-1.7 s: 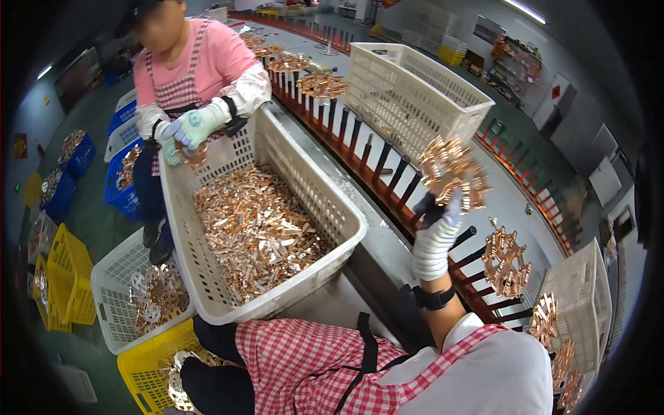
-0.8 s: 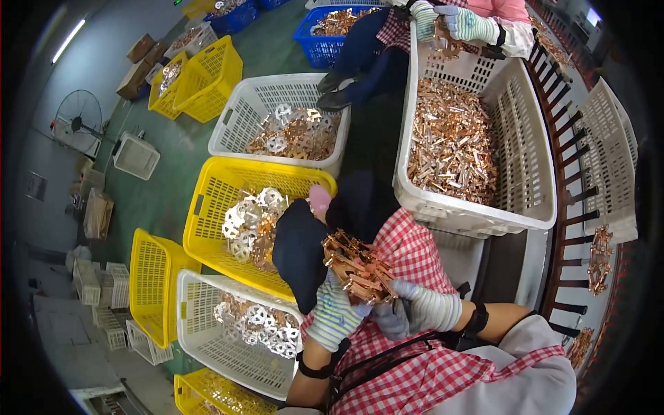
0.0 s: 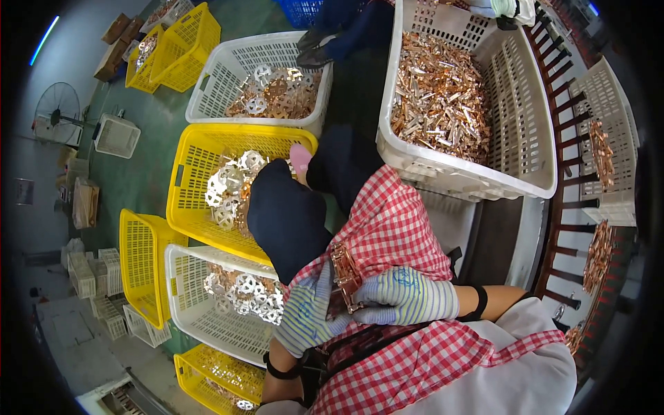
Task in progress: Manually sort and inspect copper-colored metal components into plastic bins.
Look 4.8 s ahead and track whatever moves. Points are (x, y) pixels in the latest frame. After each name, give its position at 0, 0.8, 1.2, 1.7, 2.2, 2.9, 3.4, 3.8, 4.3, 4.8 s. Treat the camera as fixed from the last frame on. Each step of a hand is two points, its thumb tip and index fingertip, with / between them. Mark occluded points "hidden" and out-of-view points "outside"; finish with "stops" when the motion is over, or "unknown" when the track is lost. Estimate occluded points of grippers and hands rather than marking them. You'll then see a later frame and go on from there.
round copper holder disc with clips: (344, 278) (353, 279) (345, 286) (351, 290) (366, 287) (359, 298) (348, 301) (363, 301) (341, 291) (347, 295)
handful of small copper clips: hidden hidden hidden hidden hidden (371, 292) (419, 241) (375, 256) (509, 84) hidden
left hand: (358, 317)/(327, 259) (366, 312)/(347, 263) (362, 302)/(328, 259) (371, 313)/(338, 257) (365, 304)/(354, 276) (373, 315)/(357, 278) (361, 309)/(355, 279) (367, 312)/(357, 299) (355, 303)/(357, 271) (345, 303)/(346, 267)
right hand: (362, 321)/(357, 307) (372, 318)/(368, 303) (401, 281)/(403, 270) (361, 322)/(361, 305) (388, 307)/(396, 297) (361, 308)/(360, 290) (398, 254)/(395, 251) (363, 275)/(363, 264) (520, 116)/(537, 85) (377, 257)/(357, 239)

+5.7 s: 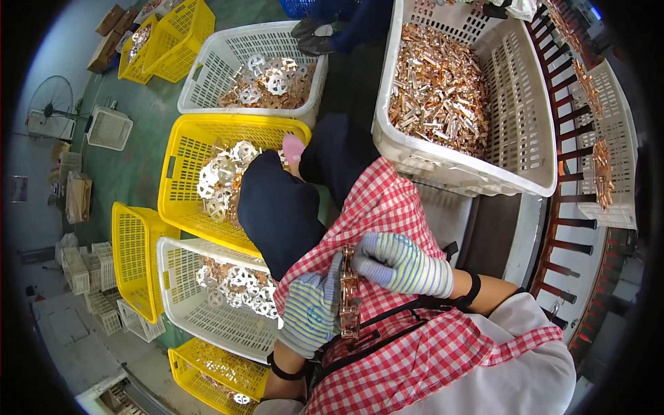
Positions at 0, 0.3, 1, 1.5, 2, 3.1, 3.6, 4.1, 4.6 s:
round copper holder disc with clips: (349, 293) (351, 294) (340, 287) (348, 286) (344, 284) (327, 292) hidden hidden hidden
round copper holder disc with clips: hidden hidden hidden hidden hidden (605, 270) (597, 254) (616, 202) (328, 257)
left hand: (354, 299)/(336, 259) (355, 304)/(338, 266) (353, 301)/(343, 290) (354, 299)/(346, 291) (344, 297)/(335, 278) (350, 290)/(362, 258) (235, 268)/(259, 248) (193, 251)/(211, 224) (317, 268)/(298, 230)
right hand: (358, 265)/(359, 265) (365, 264)/(366, 261) (352, 287)/(348, 275) (363, 281)/(361, 272) (347, 301)/(343, 280) (489, 155)/(506, 128) (578, 247)/(570, 221) (602, 209)/(594, 204) (377, 271)/(348, 271)

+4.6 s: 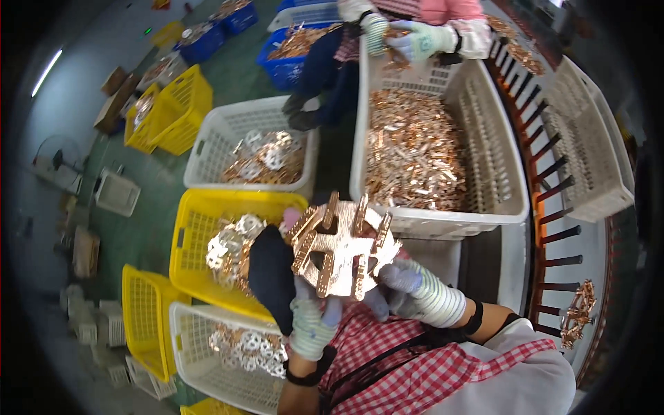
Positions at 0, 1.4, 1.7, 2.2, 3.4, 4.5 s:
round copper holder disc with clips: (343, 249) (335, 350) (334, 349) (330, 354) (331, 359) (339, 362)
left hand: (336, 292)/(314, 260) (339, 368)/(322, 324) (330, 355)/(317, 319) (339, 366)/(331, 336) (350, 361)/(338, 356) (357, 362)/(343, 342)
right hand: (388, 265)/(364, 278) (334, 342)/(341, 341) (330, 342)/(336, 340) (331, 386)/(335, 370) (346, 346)/(340, 335) (345, 342)/(346, 340)

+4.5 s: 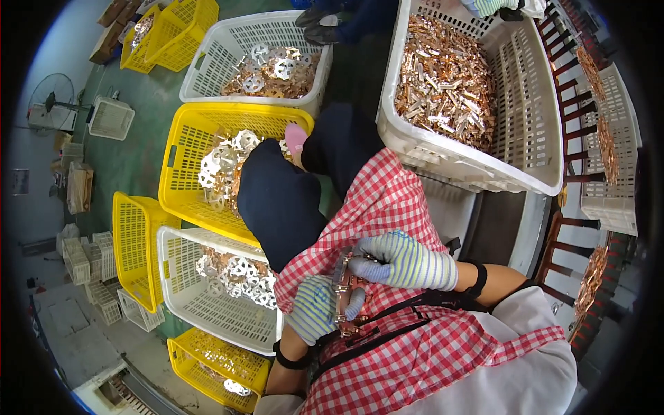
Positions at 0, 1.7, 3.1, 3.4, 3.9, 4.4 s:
round copper holder disc with clips: (348, 293) (327, 274) (314, 319) (317, 333) (318, 337) (315, 344)
left hand: (359, 293)/(346, 269) (355, 288)/(353, 257) (314, 319)/(315, 296) (314, 320)/(317, 298) (320, 329)/(329, 309) (326, 350)/(324, 327)
right hand: (354, 271)/(354, 268) (375, 258)/(361, 221) (323, 313)/(313, 289) (323, 321)/(313, 303) (326, 321)/(315, 306) (316, 331)/(315, 317)

